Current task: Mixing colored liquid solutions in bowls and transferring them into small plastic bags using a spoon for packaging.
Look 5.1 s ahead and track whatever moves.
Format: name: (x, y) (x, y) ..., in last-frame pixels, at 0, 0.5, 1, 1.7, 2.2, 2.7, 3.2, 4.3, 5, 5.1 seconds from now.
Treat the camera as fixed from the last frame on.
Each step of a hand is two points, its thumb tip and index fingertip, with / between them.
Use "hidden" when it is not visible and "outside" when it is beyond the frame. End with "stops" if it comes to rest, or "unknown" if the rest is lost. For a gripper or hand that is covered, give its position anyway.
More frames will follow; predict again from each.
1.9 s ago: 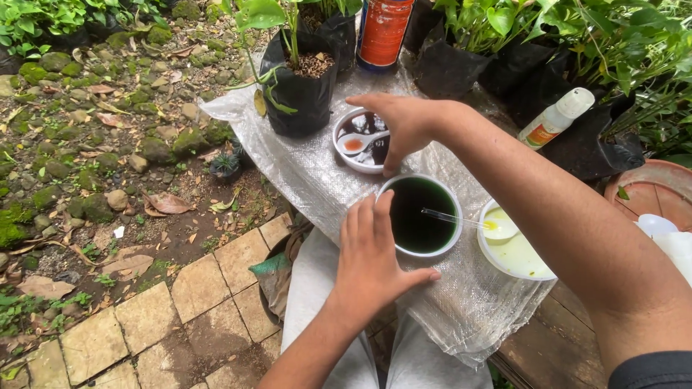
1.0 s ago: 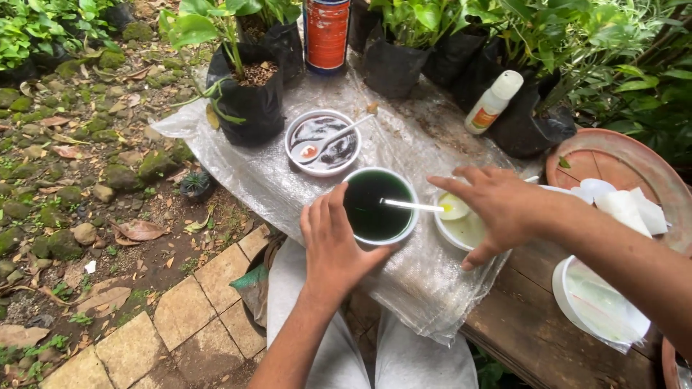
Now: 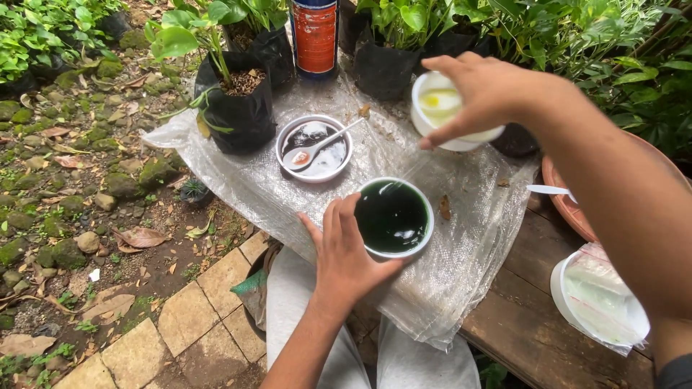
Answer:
white bowl of dark red liquid with spoon: (314, 148) (314, 148) (317, 144) (319, 144) (330, 155) (326, 163) stops
white bowl of dark green liquid with spoon: (393, 217) (390, 216) (390, 216) (392, 221) (412, 223) (425, 222) stops
white bowl of pale yellow liquid with spoon: (454, 111) (409, 131) stops
left hand: (415, 261)/(355, 192) (368, 216)/(320, 179) (344, 173)/(303, 101) (346, 173)/(317, 96) (354, 185)/(334, 105) (375, 205)/(351, 105) (450, 298)/(397, 216) (535, 339)/(504, 269) (586, 265)/(575, 255) (587, 262)/(573, 254)
right hand: (426, 151)/(423, 62) (380, 160)/(388, 89) (383, 264)/(361, 165) (396, 268)/(361, 190) (417, 269)/(380, 191) (439, 270)/(412, 174) (621, 272)/(636, 241) (622, 265)/(614, 236) (625, 274)/(642, 254) (610, 318)/(617, 296)

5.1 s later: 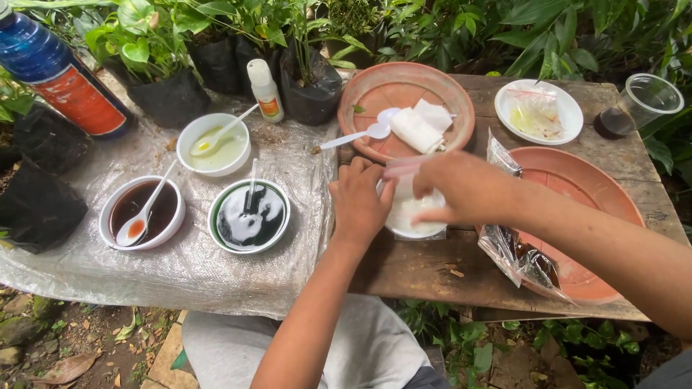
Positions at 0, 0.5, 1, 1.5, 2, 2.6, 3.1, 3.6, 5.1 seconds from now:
small clear zip bag: hidden (409, 183) (310, 165) (157, 233) (143, 228) (144, 254) (180, 243) (194, 226) (208, 226)
left hand: (392, 182)/(383, 182) (407, 235)/(396, 224) (309, 183)/(308, 182) (150, 234)/(163, 243) (108, 243)/(127, 247) (118, 239)/(136, 241) (144, 240)/(162, 243) (216, 241)/(179, 237) (262, 239)/(160, 196)
right hand: (416, 218)/(419, 198) (424, 194)/(419, 192) (315, 150)/(319, 157) (182, 231)/(182, 225) (174, 217)/(173, 216) (145, 254)/(147, 237) (181, 229)/(173, 225) (216, 204)/(209, 203) (204, 223)/(208, 226)

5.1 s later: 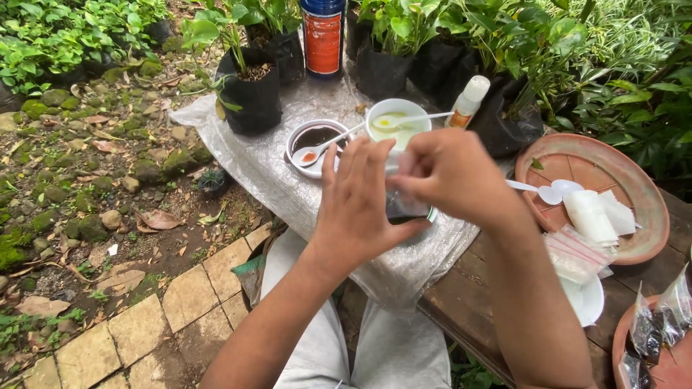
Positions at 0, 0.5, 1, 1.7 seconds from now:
small clear zip bag: (401, 189) (386, 200) (386, 195) (391, 198)
left hand: (431, 225)/(391, 146) (414, 223)/(381, 181) (413, 220)/(382, 175) (418, 210)/(389, 179)
right hand: (395, 184)/(403, 189) (371, 208)/(378, 174) (378, 193)/(374, 162) (390, 190)/(374, 165)

